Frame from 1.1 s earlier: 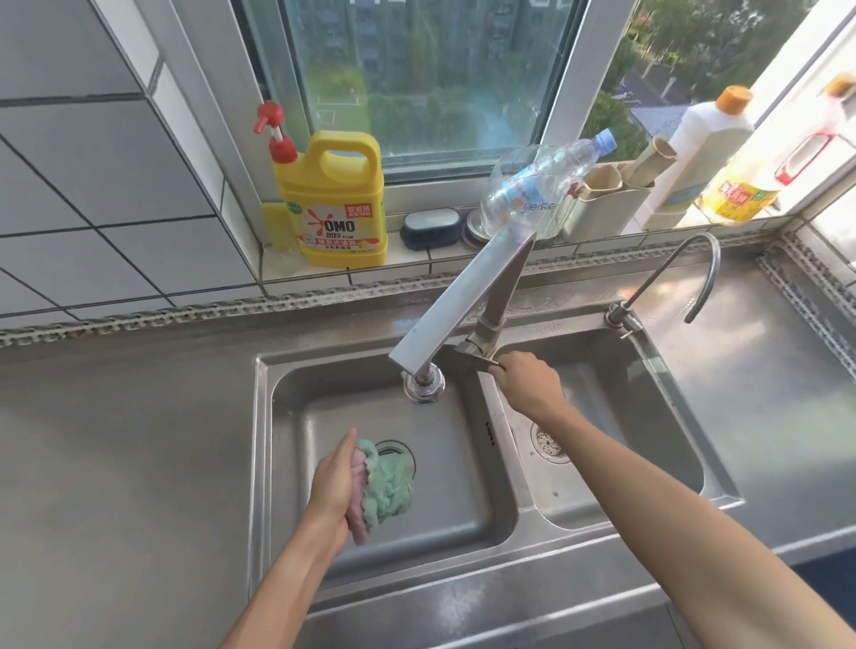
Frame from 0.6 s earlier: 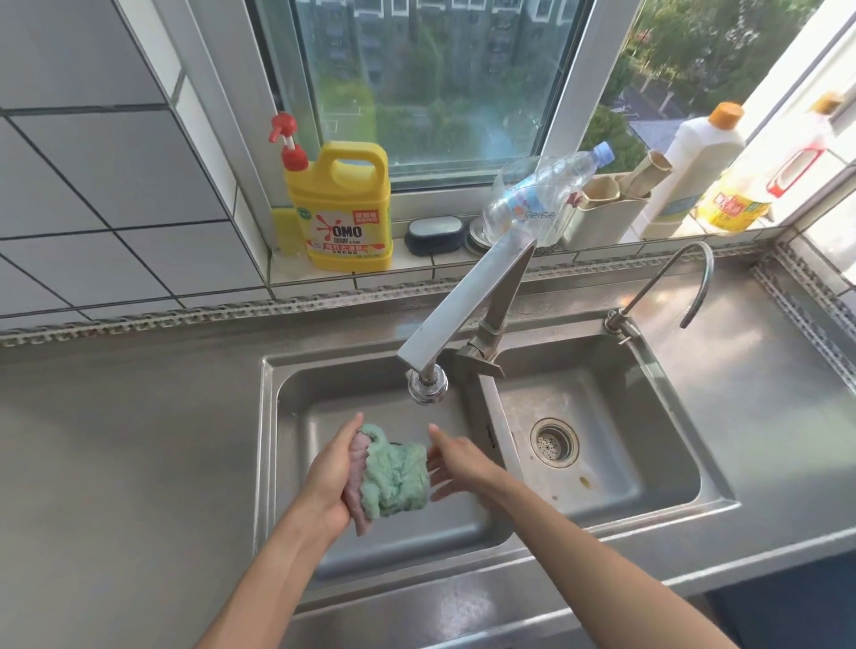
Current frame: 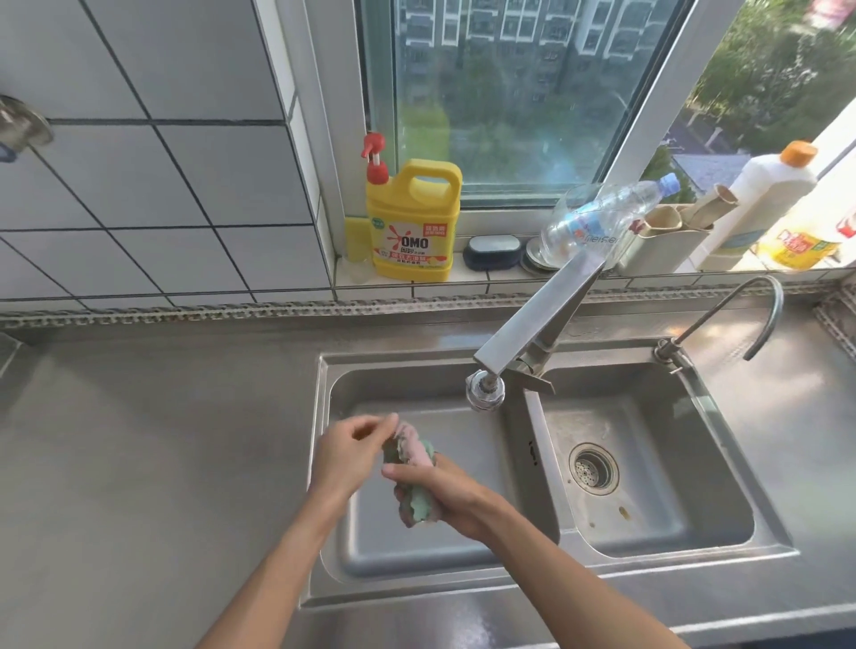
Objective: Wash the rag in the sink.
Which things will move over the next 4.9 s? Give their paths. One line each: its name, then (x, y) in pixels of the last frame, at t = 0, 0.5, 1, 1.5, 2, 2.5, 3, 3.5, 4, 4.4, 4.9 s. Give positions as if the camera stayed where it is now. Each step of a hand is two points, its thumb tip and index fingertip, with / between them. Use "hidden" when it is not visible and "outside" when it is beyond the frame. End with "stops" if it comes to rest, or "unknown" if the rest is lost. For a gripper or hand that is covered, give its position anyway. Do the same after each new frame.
green and pink rag: (415, 475) (416, 485) (414, 466) (413, 468) (427, 445) (395, 457) (396, 450) (396, 474) (393, 472) (390, 443) (386, 429)
left hand: (396, 413)/(395, 425) (434, 414)/(426, 421) (402, 397)/(412, 423) (405, 406)/(411, 431) (383, 367)/(410, 390) (369, 383)/(414, 369) (398, 399)/(403, 405) (398, 450)/(407, 449) (390, 451)/(401, 450) (397, 416)/(399, 412) (415, 407)/(418, 420)
right hand: (380, 471)/(390, 479) (383, 502)/(399, 495) (417, 478)/(417, 464) (418, 481)/(423, 476) (406, 436)/(415, 459) (383, 436)/(365, 456) (407, 470)/(403, 479) (420, 487)/(413, 476) (421, 476)/(413, 467) (398, 456)/(401, 451) (404, 432)/(406, 446)

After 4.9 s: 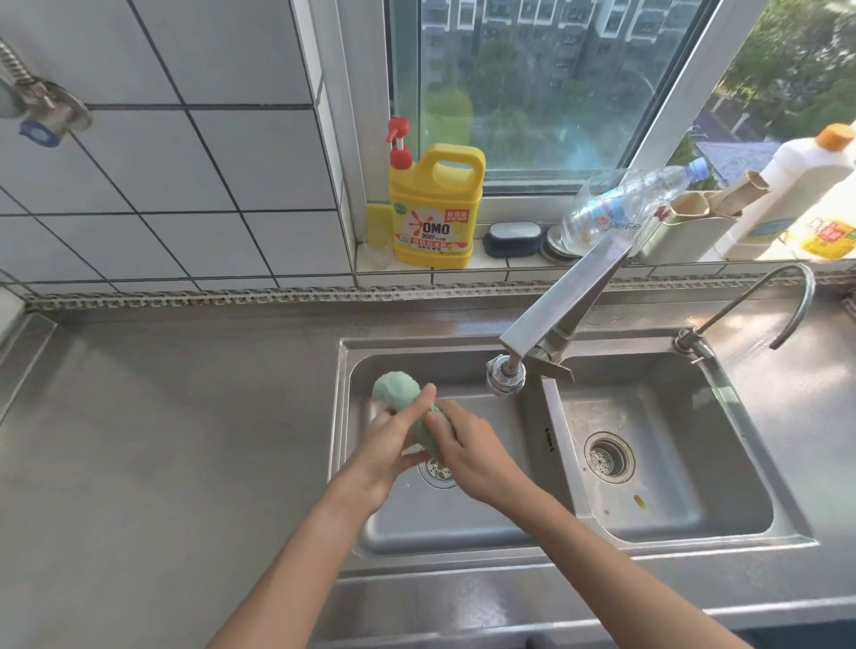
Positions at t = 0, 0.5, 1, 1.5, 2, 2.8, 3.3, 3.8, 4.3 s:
green and pink rag: (409, 409) (412, 402) (407, 439) (425, 428) (390, 430) (433, 426) (436, 452) (488, 418) (440, 389)
left hand: (438, 389)/(440, 402) (400, 412)/(406, 388) (419, 429)/(421, 399) (397, 405)/(398, 412) (436, 376)/(439, 380) (413, 432)/(387, 414) (408, 370)/(421, 354) (436, 462)/(443, 399) (392, 398)/(427, 395)
right hand: (427, 413)/(428, 426) (467, 379)/(441, 386) (416, 401)/(414, 427) (465, 404)/(471, 404) (436, 427)/(431, 379) (447, 408)/(477, 402) (434, 406)/(436, 420) (471, 333)/(438, 348) (443, 280)/(403, 291)

